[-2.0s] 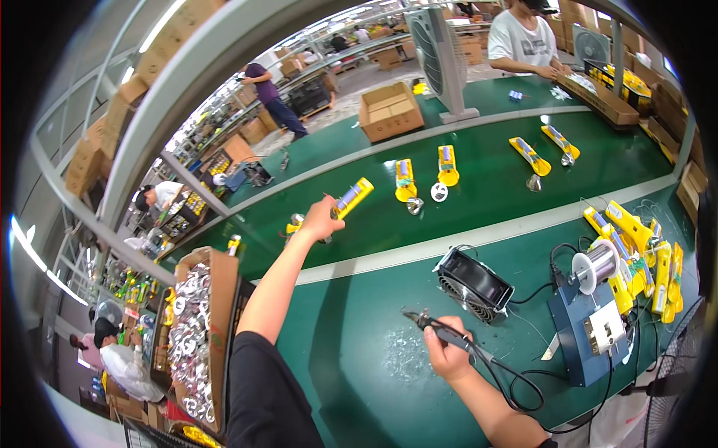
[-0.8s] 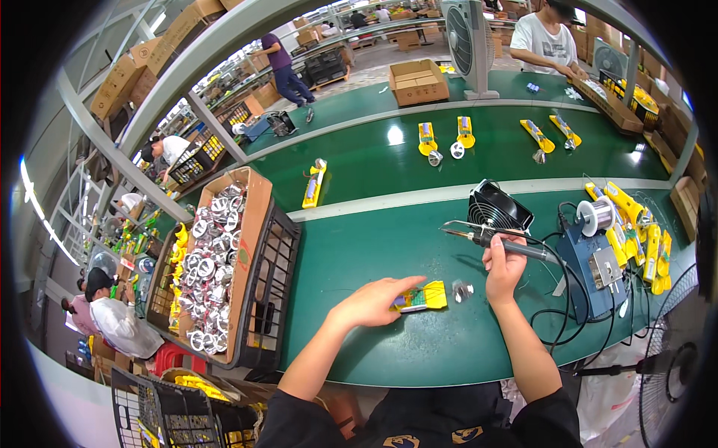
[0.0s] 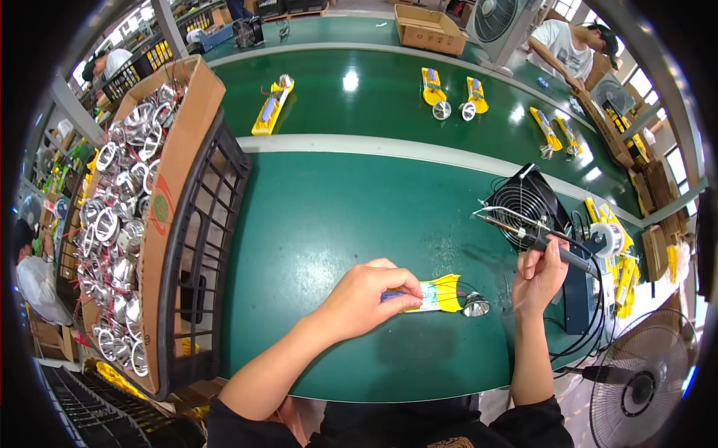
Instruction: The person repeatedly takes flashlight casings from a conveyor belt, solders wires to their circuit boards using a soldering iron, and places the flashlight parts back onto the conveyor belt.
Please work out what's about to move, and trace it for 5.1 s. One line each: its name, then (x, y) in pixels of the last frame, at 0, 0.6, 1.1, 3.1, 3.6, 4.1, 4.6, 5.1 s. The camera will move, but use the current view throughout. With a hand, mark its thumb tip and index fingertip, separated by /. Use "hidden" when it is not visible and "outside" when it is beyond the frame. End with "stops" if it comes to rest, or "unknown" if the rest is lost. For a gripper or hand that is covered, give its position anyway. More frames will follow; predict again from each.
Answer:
soldering iron: (552, 246) (534, 273) (515, 276) (516, 277) (510, 277) (504, 278) (519, 271) (526, 261)
right hand: (554, 239)/(550, 237) (537, 268)/(535, 262) (509, 275)/(514, 269) (515, 276)/(518, 268) unknown

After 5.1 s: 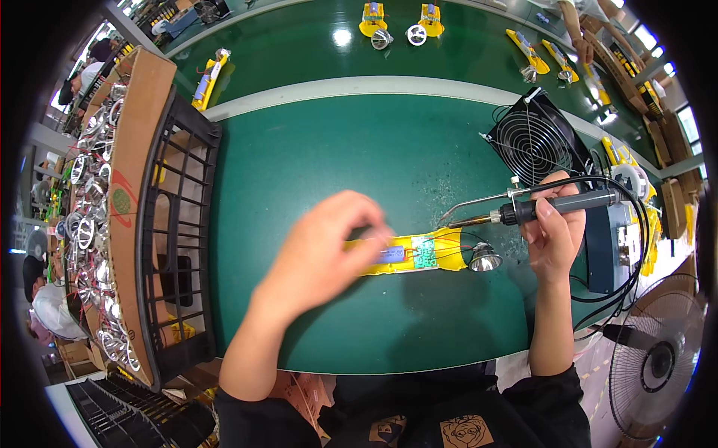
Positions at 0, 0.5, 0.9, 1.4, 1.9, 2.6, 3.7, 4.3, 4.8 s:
soldering iron: (541, 207) (548, 195) (554, 195) (561, 200) (532, 228) (520, 232) (513, 234) (513, 236) (540, 226)
left hand: (380, 234)/(375, 227) (316, 259)/(339, 259) (366, 218)/(371, 219) (395, 244)/(390, 243) (396, 266)/(393, 264) stops
right hand: (543, 203)/(541, 192) (550, 190)/(547, 184) (557, 185)/(555, 182) (561, 189)/(563, 185) (535, 224)/(536, 214) (519, 232)/(530, 213) (515, 236)/(526, 212) (514, 239)/(527, 211) (540, 223)/(540, 209)

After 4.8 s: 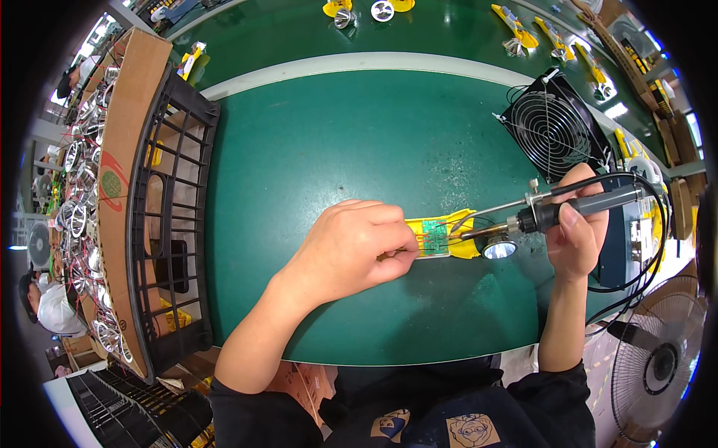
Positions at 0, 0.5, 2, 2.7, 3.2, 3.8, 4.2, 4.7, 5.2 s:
soldering iron: (561, 212) (570, 189) (526, 183) (540, 175) (563, 177) (593, 186) (606, 188) (572, 211) (558, 211)
yellow flashlight casing: (418, 237) (417, 235) (242, 47) stops
yellow flashlight casing: (338, 7) (338, 7) outside (436, 215) (436, 200) (449, 239) (430, 236) stops
left hand: (404, 250)/(404, 247) (401, 253)/(400, 241) (320, 12)/outside (387, 199)/(416, 201) (403, 236)/(378, 178) (435, 250)/(442, 243) (445, 257)/(449, 249) (437, 251)/(438, 244) (435, 249)/(432, 245)
right hand: (561, 208)/(560, 194) (575, 180)/(574, 174) (502, 170)/(514, 164) (521, 157)/(526, 153) (552, 165)/(552, 162) (594, 177)/(593, 172) (616, 177)/(606, 172) (574, 207)/(577, 197) (562, 208)/(564, 195)

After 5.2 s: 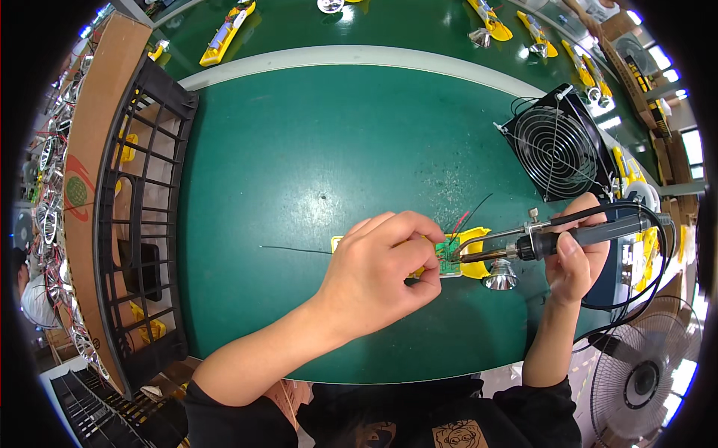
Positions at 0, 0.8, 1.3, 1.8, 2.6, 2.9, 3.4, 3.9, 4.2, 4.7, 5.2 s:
soldering iron: (559, 240) (554, 240) (553, 240) (563, 237) (608, 232) (604, 214) (607, 217) (574, 232) (563, 239) (557, 240) (549, 241)
right hand: (564, 238)/(566, 223) (558, 237)/(560, 225) (559, 239)/(560, 225) (573, 235)/(570, 220) (622, 227)/(615, 217) (619, 207)/(610, 198) (617, 211)/(612, 204) (583, 227)/(583, 214) (573, 237)/(566, 222) (562, 240)/(569, 225) (554, 241)/(559, 230)

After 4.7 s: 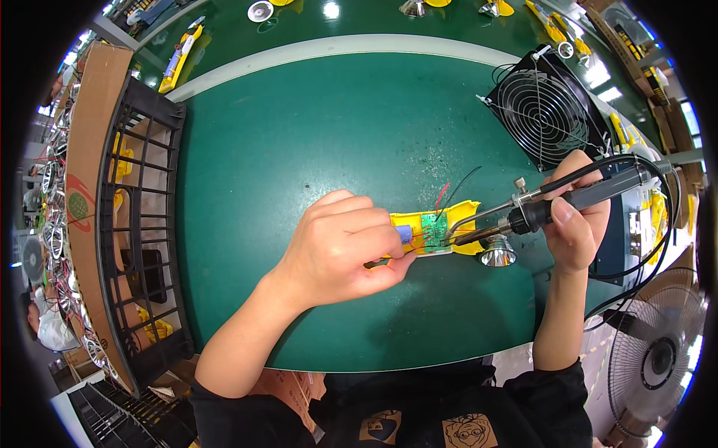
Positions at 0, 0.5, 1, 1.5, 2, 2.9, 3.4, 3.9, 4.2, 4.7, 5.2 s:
soldering iron: (551, 208) (542, 209) (541, 210) (539, 213) (553, 214) (590, 182) (567, 155) (539, 167) (527, 171) (523, 169) (519, 152)
yellow flashlight casing: (415, 234) (413, 234) (412, 233) (412, 234) (412, 233) (408, 233) (397, 231) (288, 31) (290, 28) (269, 24) (269, 24)
yellow flashlight casing: outside outside outside outside outside outside outside outside outside (255, 3) (332, 64)
left hand: (396, 252)/(386, 255) (395, 252)/(385, 257) (393, 253)/(382, 258) (392, 252)/(383, 257) (392, 251)/(383, 256) (389, 249)/(392, 248) (387, 257)/(393, 216) (290, 55)/(267, 46) (304, 8)/(267, 15) (251, 16)/(236, 13) (298, 63)/(324, 38)
right hand: (556, 206)/(563, 191) (546, 208)/(552, 197) (544, 211)/(557, 192) (543, 214)/(559, 196) (556, 213)/(562, 192) (602, 178)/(595, 163) (569, 151)/(570, 141) (523, 155)/(532, 147) (505, 165)/(514, 154) (500, 160)/(517, 152) (503, 141)/(506, 136)

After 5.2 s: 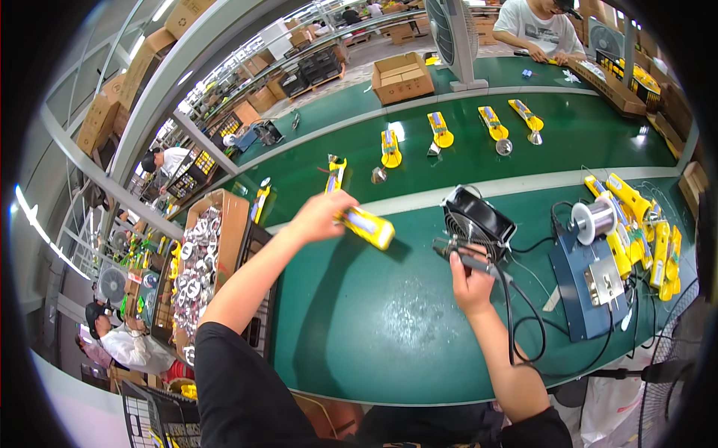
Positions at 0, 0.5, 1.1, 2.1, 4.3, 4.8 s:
soldering iron: (469, 260) (480, 254) (501, 247) (479, 274) (457, 285) (482, 266)
yellow flashlight casing: (361, 224) (392, 313) (398, 313) stops
left hand: (344, 224)/(354, 209) (380, 309)/(378, 283) (395, 319)/(405, 302) (398, 319)/(395, 314) stops
right hand: (453, 256)/(459, 251) (463, 249)/(468, 243) (493, 239)/(497, 242) (479, 264)/(485, 260) (455, 280)/(463, 275) (481, 255)/(485, 253)

